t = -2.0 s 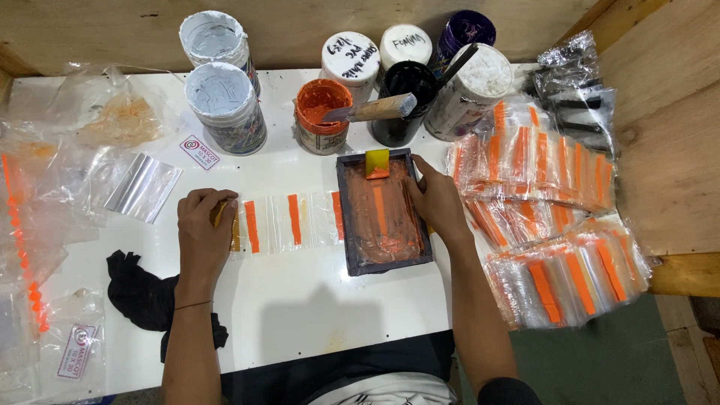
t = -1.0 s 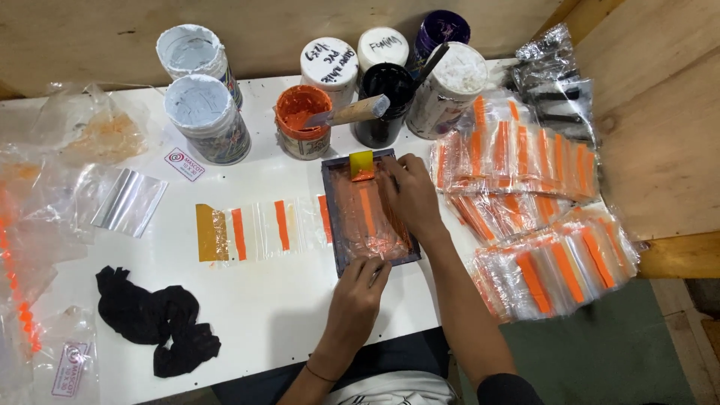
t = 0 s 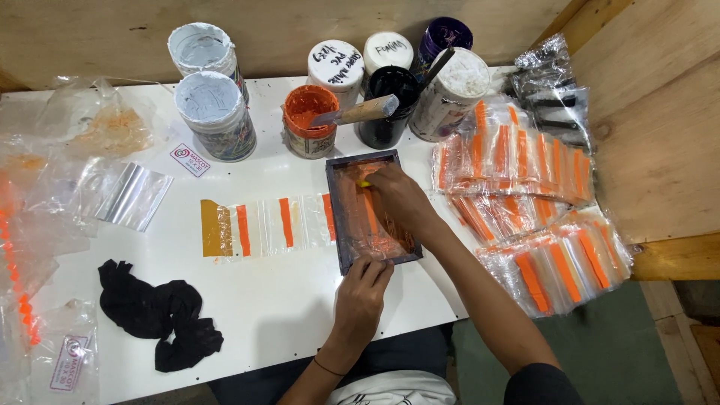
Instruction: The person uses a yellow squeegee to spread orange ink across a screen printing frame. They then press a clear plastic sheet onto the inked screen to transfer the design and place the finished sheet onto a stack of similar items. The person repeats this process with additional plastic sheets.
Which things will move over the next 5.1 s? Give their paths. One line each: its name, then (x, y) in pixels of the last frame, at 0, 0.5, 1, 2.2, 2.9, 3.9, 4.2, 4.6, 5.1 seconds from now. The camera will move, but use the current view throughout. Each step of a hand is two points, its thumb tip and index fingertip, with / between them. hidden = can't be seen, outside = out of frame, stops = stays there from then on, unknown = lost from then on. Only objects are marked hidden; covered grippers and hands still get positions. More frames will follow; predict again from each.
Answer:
yellow squeegee: (363, 182) (367, 219) (375, 239) (370, 233) (375, 186) (374, 241) (368, 223) (358, 184) (366, 228)
right hand: (374, 186)/(368, 185) (380, 235)/(369, 219) (384, 248)/(376, 238) (389, 250)/(374, 232) (384, 194)/(374, 183) (387, 253)/(378, 240) (384, 230)/(373, 219) (365, 188)/(358, 178) (379, 238)/(369, 225)

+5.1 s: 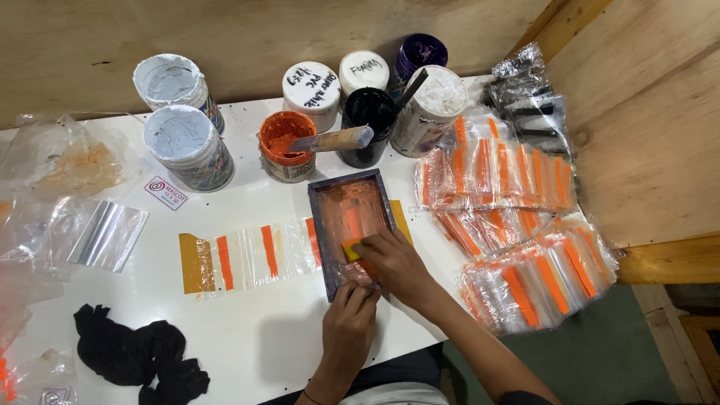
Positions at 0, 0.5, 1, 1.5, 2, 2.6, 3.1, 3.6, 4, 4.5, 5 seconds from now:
yellow squeegee: (352, 251) (358, 251) (348, 206) (356, 250) (360, 255) (349, 214) (355, 248) (361, 251) (347, 195) (349, 190) (349, 190)
left hand: (372, 300)/(377, 287) (373, 297)/(378, 288) (371, 295)/(375, 287) (369, 299)/(377, 287) (370, 296)/(376, 288) (369, 296)/(376, 288) (370, 299)/(377, 288) (373, 295)/(376, 290) (369, 296)/(378, 291) (372, 295)/(377, 288) (219, 244)/(225, 236)
right hand: (366, 259)/(354, 248) (368, 253)/(355, 248) (356, 209)/(350, 205) (370, 261)/(361, 249) (367, 262)/(361, 254) (357, 217)/(353, 211) (372, 253)/(360, 246) (375, 262)/(365, 252) (370, 199)/(349, 190) (374, 189)/(377, 170) (379, 192)/(377, 175)

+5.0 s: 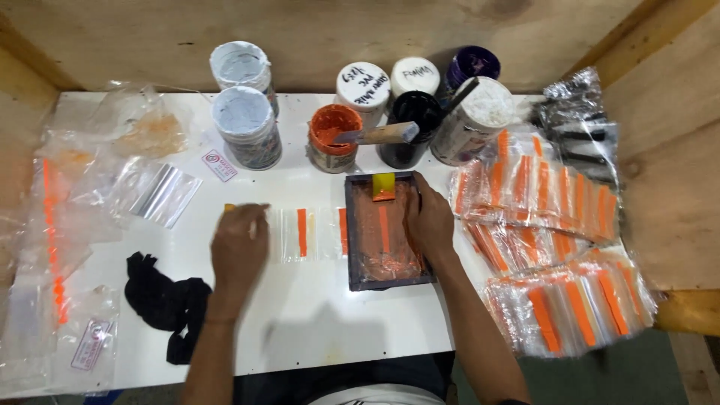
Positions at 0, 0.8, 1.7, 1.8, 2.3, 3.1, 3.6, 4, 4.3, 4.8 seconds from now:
left hand: (259, 215)/(266, 209) (246, 208)/(246, 202) stops

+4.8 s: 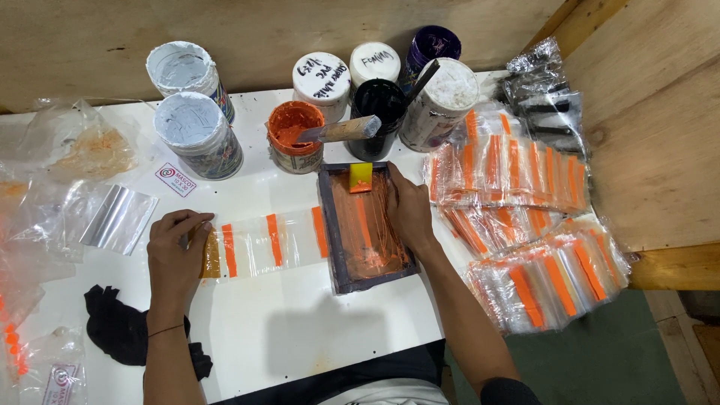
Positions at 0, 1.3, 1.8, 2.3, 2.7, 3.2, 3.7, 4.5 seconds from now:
screen printing frame: (368, 227) (367, 227) (342, 293) (324, 322) (324, 311) stops
clear plastic sheet with orange stripes: (297, 236) (297, 236) (297, 236) (297, 236) (297, 236) (297, 235) (296, 229) (304, 201)
right hand: (389, 184)/(388, 164) (390, 184)/(387, 164) (317, 237)/(300, 225) (277, 294)/(252, 289) (361, 204)/(348, 187) (370, 205)/(366, 198) (371, 203)/(367, 195) (388, 185)/(383, 176)

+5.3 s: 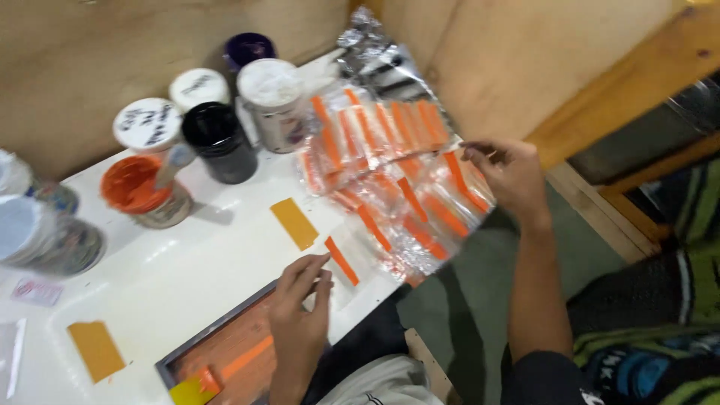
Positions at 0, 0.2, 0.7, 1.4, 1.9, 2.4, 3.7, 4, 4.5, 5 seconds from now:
clear plastic sheet with orange stripes: (394, 216) (438, 212) (471, 197) (456, 198) (450, 200) (449, 198) (444, 212) hidden hidden hidden
left hand: (326, 277)/(327, 256) (369, 272)/(372, 251) (408, 256)/(407, 232) (405, 254)/(403, 232) (405, 252)/(401, 230) (403, 253)/(402, 231) (381, 253)/(374, 229) (344, 251)/(326, 220) (160, 292)/(170, 271) outside/(32, 320)
right hand: (467, 151)/(462, 145) (505, 143)/(495, 136) (522, 127)/(511, 125) (495, 140)/(485, 136) (479, 150)/(472, 146) (474, 155)/(470, 152) (477, 143)/(477, 149) (406, 167)/(408, 162) (217, 254)/(209, 247) (96, 303)/(88, 300)

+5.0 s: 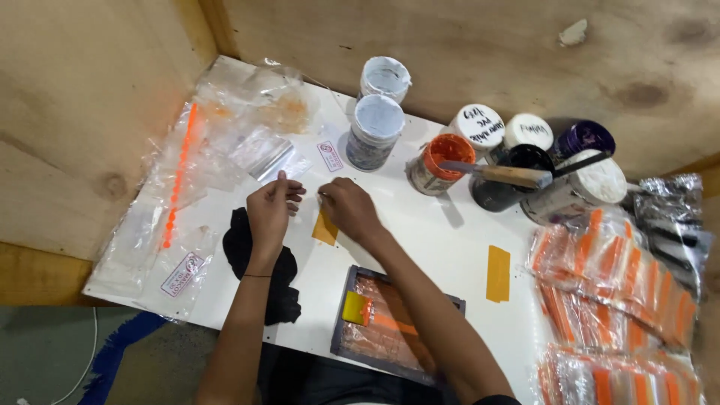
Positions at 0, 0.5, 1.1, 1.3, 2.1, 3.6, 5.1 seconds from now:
blank clear plastic sheet: (268, 158) (244, 167) (222, 175) (218, 179) (226, 186) (245, 184) (260, 190)
left hand: (284, 173)/(300, 185) (245, 187)/(243, 177) (221, 188)/(208, 183) (225, 188)/(205, 185) (225, 200)/(192, 187) (230, 190)/(225, 193) (249, 187)/(236, 179)
right hand: (324, 199)/(320, 193) (265, 181)/(267, 173) (251, 186)/(248, 181) (250, 192)/(247, 187) (260, 186)/(253, 178) (276, 178)/(269, 173) (301, 207)/(293, 202)

